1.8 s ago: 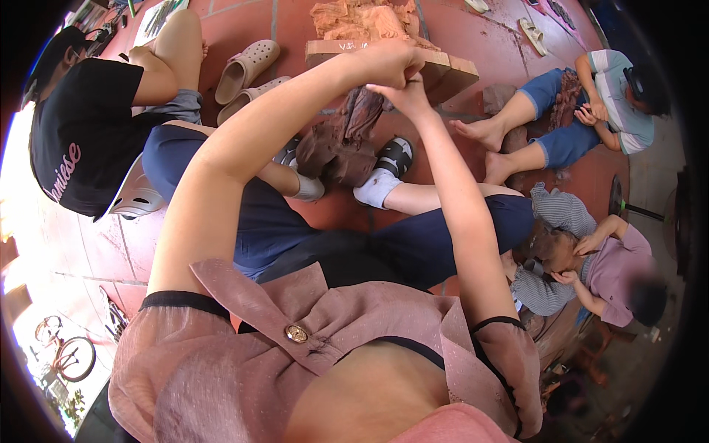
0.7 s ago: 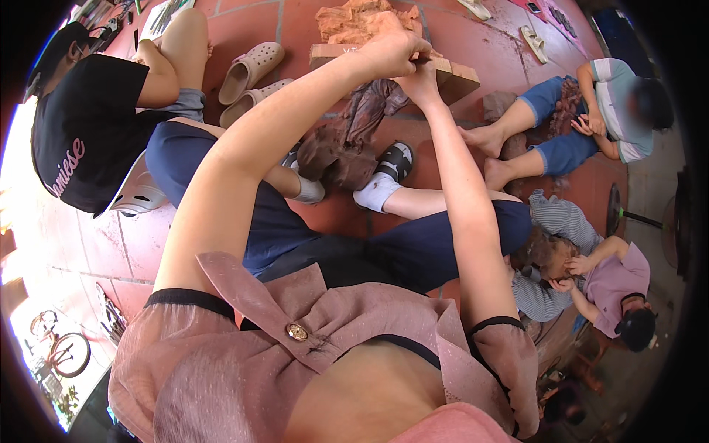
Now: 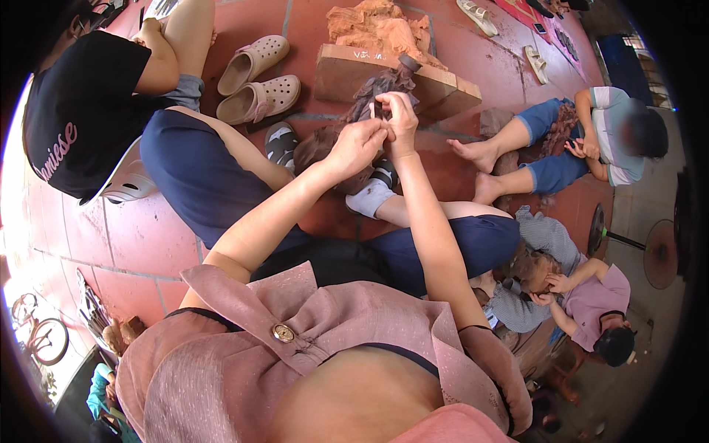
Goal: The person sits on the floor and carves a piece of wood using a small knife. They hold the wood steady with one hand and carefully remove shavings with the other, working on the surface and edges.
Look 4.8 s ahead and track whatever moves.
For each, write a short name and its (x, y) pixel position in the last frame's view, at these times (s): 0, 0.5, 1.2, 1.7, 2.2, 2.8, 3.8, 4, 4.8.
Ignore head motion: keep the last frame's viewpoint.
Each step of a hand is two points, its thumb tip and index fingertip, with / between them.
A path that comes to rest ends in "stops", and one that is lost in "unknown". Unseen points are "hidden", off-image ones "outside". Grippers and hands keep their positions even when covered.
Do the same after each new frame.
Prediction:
flat metal carving knife: (377, 110) (370, 117) (372, 114) (366, 108) (350, 132) (414, 126) (397, 92) (401, 92) (418, 120)
left hand: (385, 133)/(388, 137) (363, 137)/(371, 132) (369, 132)/(367, 108) (362, 127)/(364, 106) (353, 145)/(355, 127) (380, 173)/(369, 133) (404, 145)/(372, 105) (409, 145)/(374, 103) (352, 157)/(358, 144)
right hand: (378, 110)/(380, 99) (366, 121)/(369, 109) (375, 116)/(375, 99) (368, 112)/(370, 98) (355, 136)/(355, 122) (388, 116)/(391, 110) (376, 102)/(376, 99) (376, 103)/(377, 99) (405, 116)/(406, 113)

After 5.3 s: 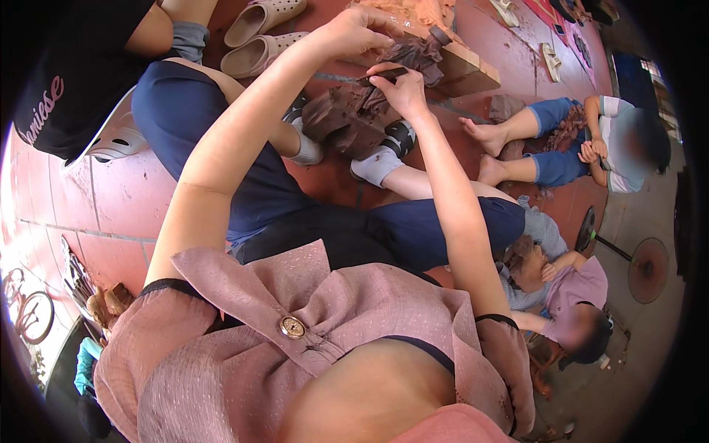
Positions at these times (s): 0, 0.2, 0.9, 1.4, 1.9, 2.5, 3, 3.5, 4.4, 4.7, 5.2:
flat metal carving knife: (385, 74) (383, 79) (406, 58) (379, 148) (431, 141) (409, 92) (408, 87) (408, 97) (403, 93) (399, 86) (398, 83)
left hand: (393, 44)/(401, 37) (383, 40)/(393, 35) (362, 52)/(368, 40) (373, 169)/(371, 175) (350, 126)/(354, 103) (389, 156)/(373, 102) (406, 141)/(380, 88) (404, 143)/(384, 91) (401, 140)/(379, 91) stops
right hand: (373, 80)/(372, 73) (372, 81)/(370, 75) (375, 72)/(375, 70) (390, 148)/(391, 135) (423, 129)/(422, 123) (389, 90)/(383, 84) (390, 91)/(384, 85) (390, 96)/(385, 88) (384, 91)/(379, 85) stops

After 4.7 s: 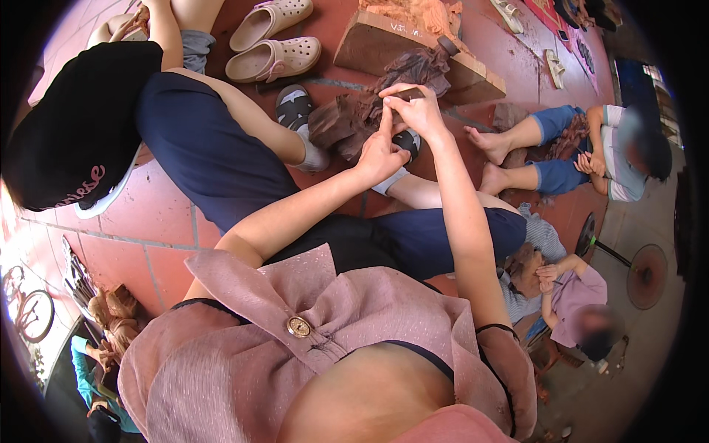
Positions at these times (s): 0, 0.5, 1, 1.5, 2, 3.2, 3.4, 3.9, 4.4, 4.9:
flat metal carving knife: (405, 95) (405, 92) (411, 89) (394, 106) (399, 108) hidden hidden (443, 138) (416, 128) (369, 91)
left hand: (405, 150)/(381, 98) (408, 145)/(383, 95) (413, 142)/(386, 92) (394, 157)/(377, 110) (398, 157)/(382, 110) (332, 147)/(335, 132) (334, 147)/(338, 132) (343, 114)/(343, 97) (315, 128)/(319, 126) (318, 135)/(316, 121)
right hand: (388, 99)/(383, 94) (387, 99)/(382, 93) (391, 93)/(386, 88) (377, 112)/(373, 107) (380, 114)/(376, 108) (351, 112)/(353, 107) (347, 108)/(349, 103) (440, 132)/(437, 127) (397, 119)/(395, 114) (355, 99)/(356, 95)

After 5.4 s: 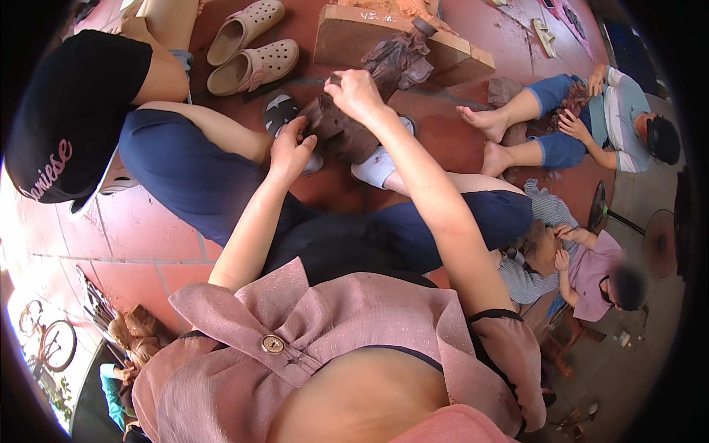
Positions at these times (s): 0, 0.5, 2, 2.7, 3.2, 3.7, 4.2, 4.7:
flat metal carving knife: (336, 80) (364, 89) (385, 92) (370, 148) (365, 156) (405, 152) (603, 180) (563, 123)
left hand: (312, 138)/(302, 118) (309, 138)/(303, 121) (317, 109)/(310, 92) (328, 94)/(330, 91) (330, 96)/(332, 88) (347, 109)/(334, 85) (344, 122)/(337, 93) (370, 138)/(357, 111)
right hand: (326, 87)/(329, 79) (344, 97)/(342, 98) (366, 95)/(360, 96) (382, 141)/(375, 143) (376, 148)/(370, 149) (416, 151)/(402, 137) (613, 190)/(608, 153) (563, 116)/(558, 93)

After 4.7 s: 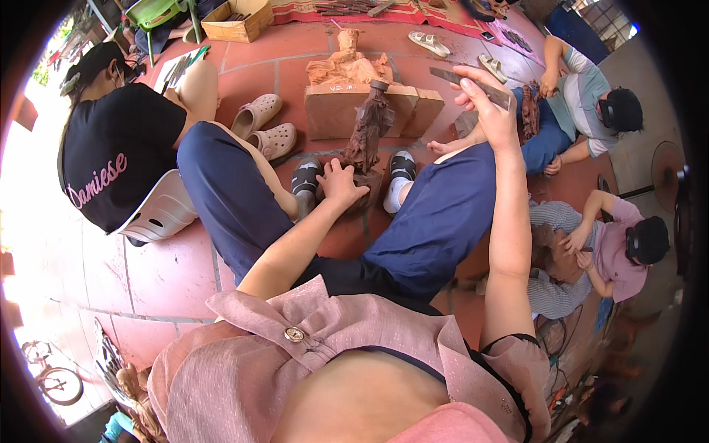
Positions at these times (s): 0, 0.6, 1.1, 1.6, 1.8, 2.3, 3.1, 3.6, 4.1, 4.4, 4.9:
flat metal carving knife: (471, 86) (487, 112) (468, 103) (400, 68) (410, 62) (446, 44) (319, 59) (331, 65) (322, 75) (317, 72) (326, 71)
left hand: (363, 192)/(349, 171) (375, 192)/(360, 171) (367, 189)/(355, 179) (363, 64)/(376, 45) (380, 65)/(402, 43) (425, 63)/(435, 49) (313, 47)/(315, 50) (333, 66)/(336, 64) (331, 75)/(333, 75) (328, 70)/(331, 68) (336, 72)/(339, 71)
right hand: (465, 80)/(456, 69) (473, 104)/(466, 93) (452, 100)/(444, 89) (389, 71)/(384, 63) (392, 62)/(387, 58) (426, 42)/(429, 45) (387, 85)/(384, 83) stops

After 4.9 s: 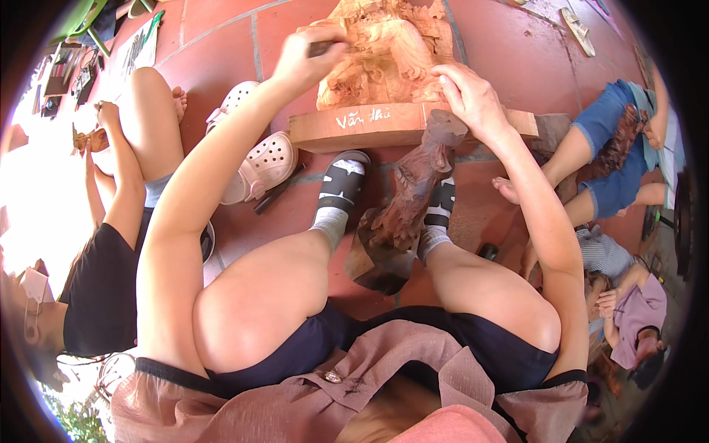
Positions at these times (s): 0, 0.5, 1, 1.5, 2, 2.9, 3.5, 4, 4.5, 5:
flat metal carving knife: (322, 48) (335, 28) (400, 26) (417, 17) (359, 66) (362, 28) (352, 10) (356, 61) (366, 26) (346, 22)
left hand: (343, 47)/(348, 44) (345, 26)/(341, 23) (396, 22)/(398, 16) (321, 39)/(326, 44) (368, 10)/(361, 1) (327, 79)/(337, 72) (336, 92)/(339, 88) (266, 31)/(262, 24) (282, 30)/(280, 22) (291, 33)/(290, 24)
right hand: (441, 80)/(436, 70) (429, 48)/(424, 33) (396, 44)/(396, 39) (399, 19)/(395, 20) (350, 53)/(353, 48) (353, 41)/(357, 41) outside (347, 68)/(344, 64) (353, 40)/(349, 35) (343, 41)/(343, 39)

